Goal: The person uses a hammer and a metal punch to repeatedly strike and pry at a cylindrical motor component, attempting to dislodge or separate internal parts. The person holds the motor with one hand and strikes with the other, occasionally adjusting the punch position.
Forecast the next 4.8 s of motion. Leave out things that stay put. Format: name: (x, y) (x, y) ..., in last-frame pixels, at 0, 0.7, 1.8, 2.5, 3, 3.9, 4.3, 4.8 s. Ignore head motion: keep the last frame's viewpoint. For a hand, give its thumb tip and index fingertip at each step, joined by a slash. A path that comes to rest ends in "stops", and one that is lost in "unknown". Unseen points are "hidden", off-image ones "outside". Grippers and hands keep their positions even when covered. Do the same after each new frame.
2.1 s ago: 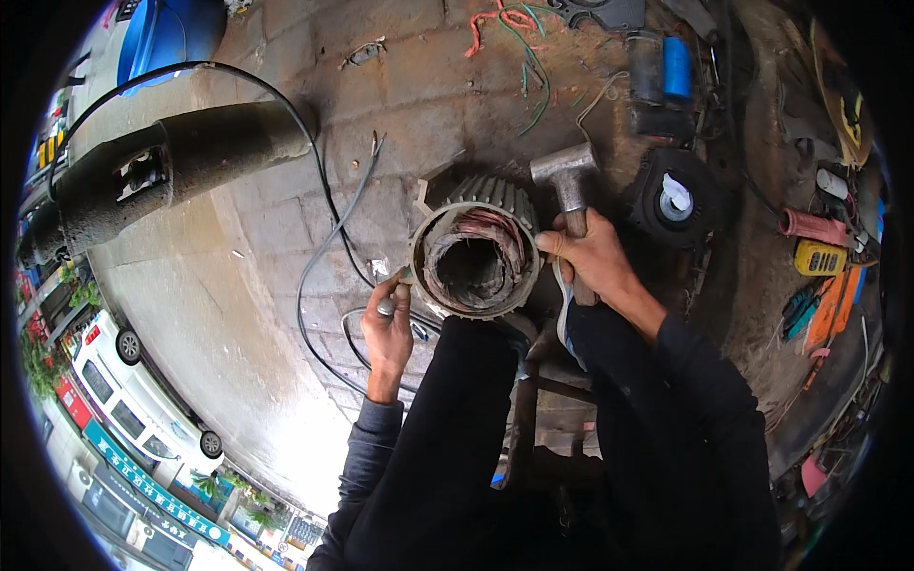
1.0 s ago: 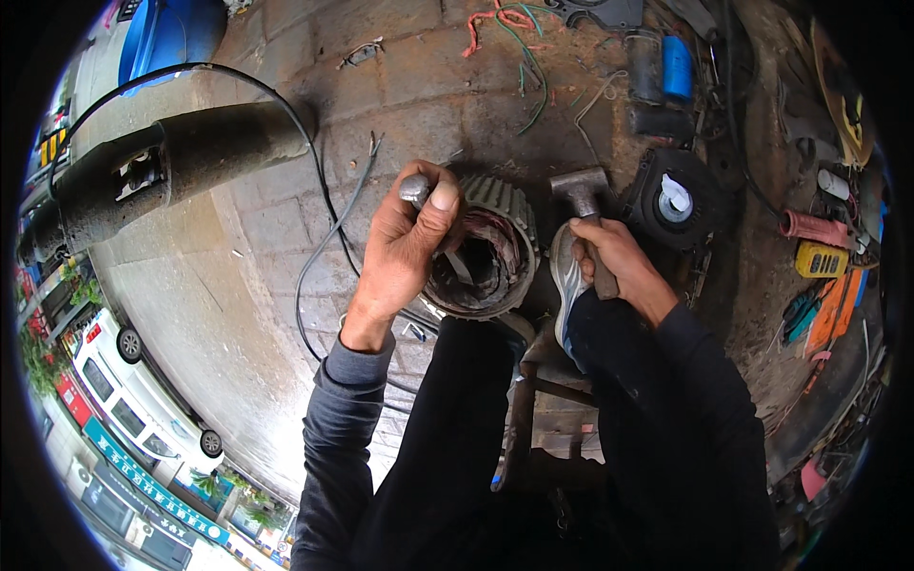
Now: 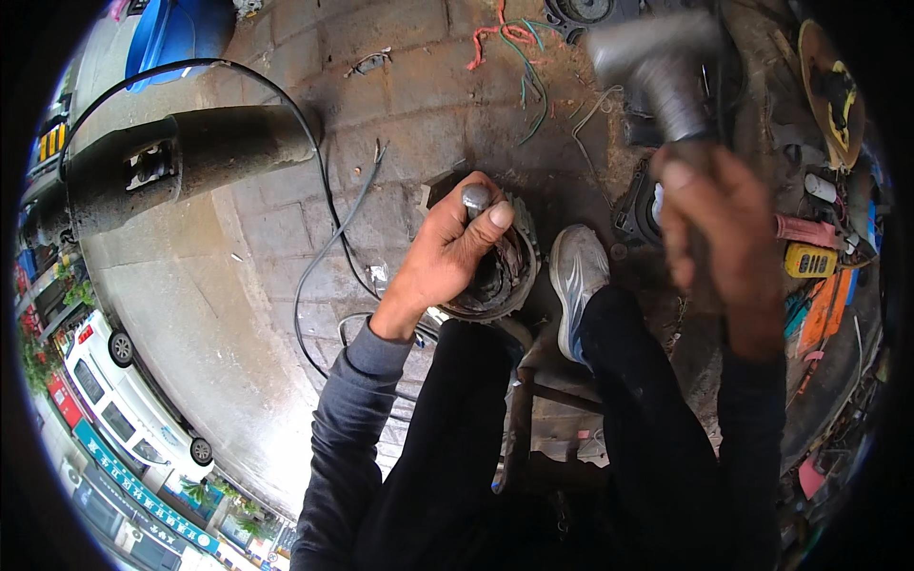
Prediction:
steel hammer with wooden handle: (685, 126) (634, 167) (715, 125) (623, 206) (637, 210) (768, 152) (726, 174) (649, 211)
metal punch: (477, 214) (494, 210) (511, 213) (522, 217) (533, 220) (534, 227) stops
left hand: (512, 210)/(499, 218) (532, 215)/(515, 221) (544, 221)/(524, 222) (553, 229)/(542, 219) (562, 235)/(542, 233) (563, 240)/(539, 236) (565, 238)/(542, 232) (560, 247)/(538, 239)
right hand: (674, 171)/(658, 175) (649, 233)/(652, 224) (699, 202)/(686, 187) (626, 239)/(628, 222) (638, 245)/(642, 231) (694, 224)/(691, 212) (674, 241)/(670, 226) (640, 265)/(639, 262)

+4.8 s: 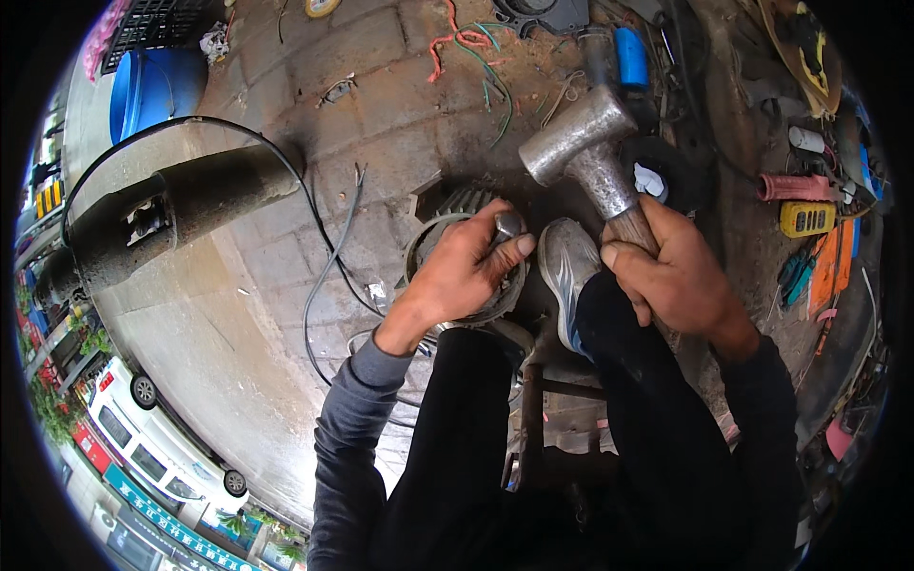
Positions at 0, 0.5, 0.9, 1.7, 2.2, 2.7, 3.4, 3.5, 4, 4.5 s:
steel hammer with wooden handle: (614, 196) (629, 196) (622, 197) (629, 186) (634, 178) (605, 195) (724, 122) (573, 216) (706, 143) (654, 164)
metal punch: (506, 231) (528, 248) (435, 233) (447, 239) (497, 222) (494, 224) (498, 221) (495, 226) (493, 220) (457, 235)
left hand: (531, 245)/(513, 240) (526, 255)/(517, 249) (406, 183)/(426, 181) (455, 208)/(458, 210) (509, 234)/(504, 229) (510, 233)/(505, 232) (511, 235)/(506, 233) (512, 236)/(507, 235) (503, 230)/(501, 225) (475, 238)/(473, 230)

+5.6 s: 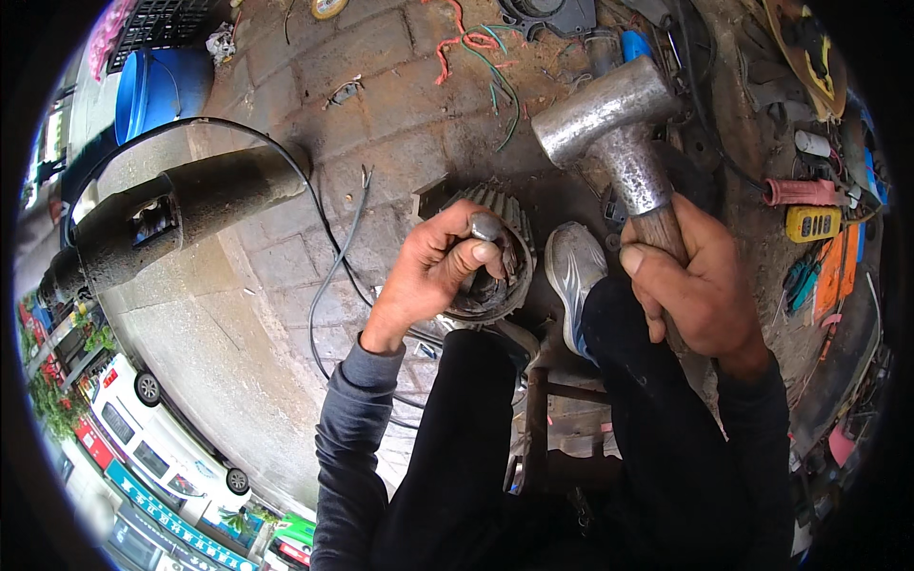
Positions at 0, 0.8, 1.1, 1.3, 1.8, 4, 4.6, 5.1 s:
steel hammer with wooden handle: (641, 187) (649, 187) (645, 190) (647, 189) (767, 130) (654, 185) (663, 188) (665, 188)
metal punch: (483, 240) (490, 238) (496, 240) (498, 240) (519, 231) (510, 259) (500, 225) (502, 224)
left hand: (500, 250)/(498, 247) (505, 247)/(502, 244) (513, 252)/(505, 251) (514, 250)/(506, 251) (532, 248)/(523, 247) (522, 276)/(513, 267) (507, 222)/(511, 221) (514, 227)/(515, 228)
right hand: (636, 253)/(631, 247) (642, 253)/(638, 252) (639, 254)/(635, 252) (641, 258)/(639, 252) (687, 215)/(686, 200) (643, 241)/(639, 238) (651, 242)/(647, 237) (652, 242)/(648, 245)

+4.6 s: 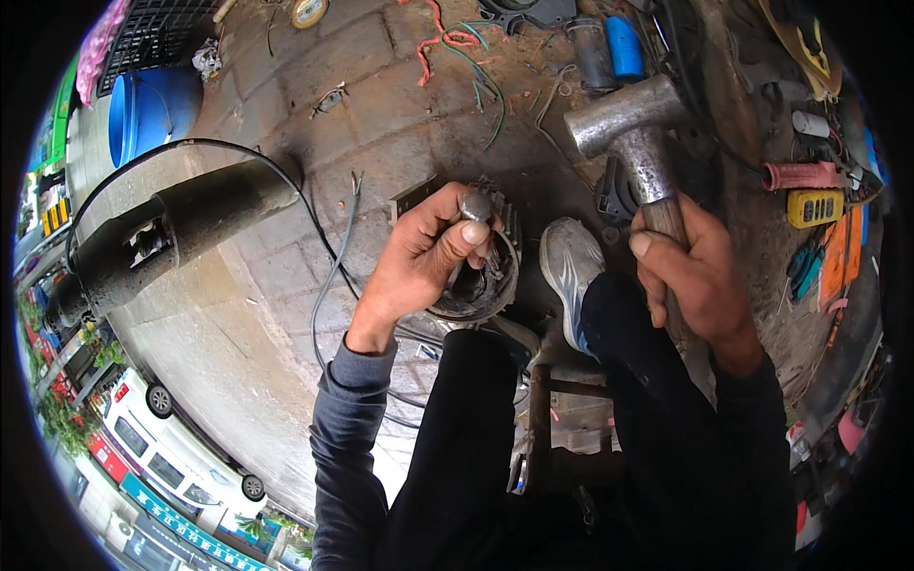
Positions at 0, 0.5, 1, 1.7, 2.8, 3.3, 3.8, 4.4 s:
steel hammer with wooden handle: (651, 180) (653, 180) (678, 178) (636, 217) (591, 229) (597, 236) (626, 201) (692, 154)
metal punch: (481, 228) (485, 227) (489, 237) (492, 237) (498, 236) (490, 232) (498, 224) (494, 220)
left hand: (487, 226)/(494, 223) (496, 230)/(499, 230) (501, 250)/(497, 248) (503, 254)/(496, 251) (512, 251)/(510, 233) (505, 243)/(501, 236) (511, 245)/(503, 238) (507, 238)/(499, 236)
right hand: (641, 238)/(637, 233) (641, 239)/(638, 241) (670, 247)/(666, 241) (599, 274)/(608, 243) (606, 297)/(612, 279) (605, 304)/(614, 284) (624, 278)/(626, 267) (623, 233)/(631, 233)

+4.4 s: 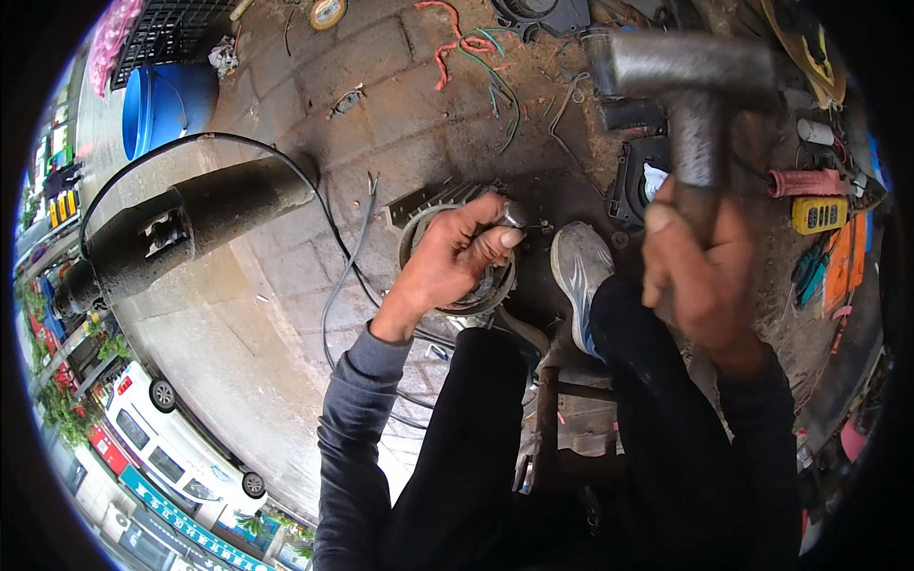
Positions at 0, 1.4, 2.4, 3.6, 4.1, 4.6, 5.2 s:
steel hammer with wooden handle: (698, 160) (572, 251) (577, 261) (594, 225) (594, 225) (588, 173) (527, 71)
metal punch: (510, 221) (344, 288) (441, 360) (421, 275) (423, 275) (450, 255) (461, 227)
finned motor housing with copper windings: (457, 254) (457, 254) (471, 270) (479, 272) stops
left hand: (522, 239)/(514, 237) (367, 269)/(369, 268) (461, 348)/(466, 346) (398, 235)/(410, 240) (397, 233)/(409, 239) (466, 214)/(467, 226) (491, 218)/(488, 231)
right hand: (634, 234)/(641, 235) (567, 286)/(581, 293) (572, 298)/(578, 304) (583, 241)/(588, 246) (584, 242)/(589, 246) (593, 221)/(599, 234) (564, 173)/(576, 154)

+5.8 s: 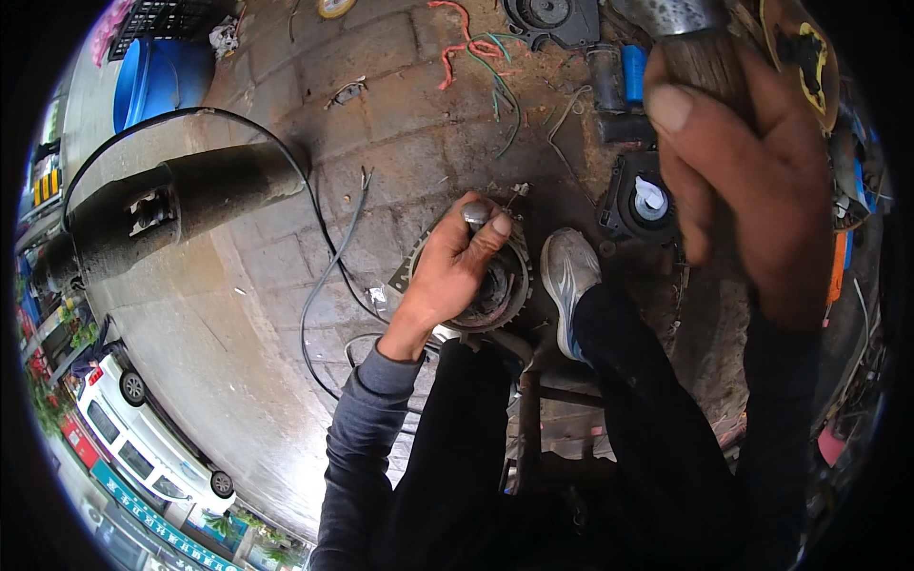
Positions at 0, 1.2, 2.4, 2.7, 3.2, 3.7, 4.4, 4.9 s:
steel hammer with wooden handle: (691, 31) (567, 194) (635, 108) (549, 208) (586, 178) (586, 183) (578, 180) (575, 182)
metal punch: (477, 226) (503, 215) (490, 224) (485, 236) (428, 236) (448, 254) (455, 251) (457, 248)
left hand: (507, 219)/(499, 228) (529, 224)/(521, 191) (520, 225)/(511, 230) (516, 234)/(508, 229) (401, 164)/(410, 183) (455, 205)/(456, 221) (479, 220)/(470, 233) (485, 227)/(473, 241)
right hand: (649, 124)/(632, 114) (595, 245)/(595, 233) (638, 198)/(634, 183) (579, 258)/(596, 248) (596, 237)/(610, 243) (592, 240)/(603, 248) (588, 242)/(601, 248) (583, 243)/(594, 248)

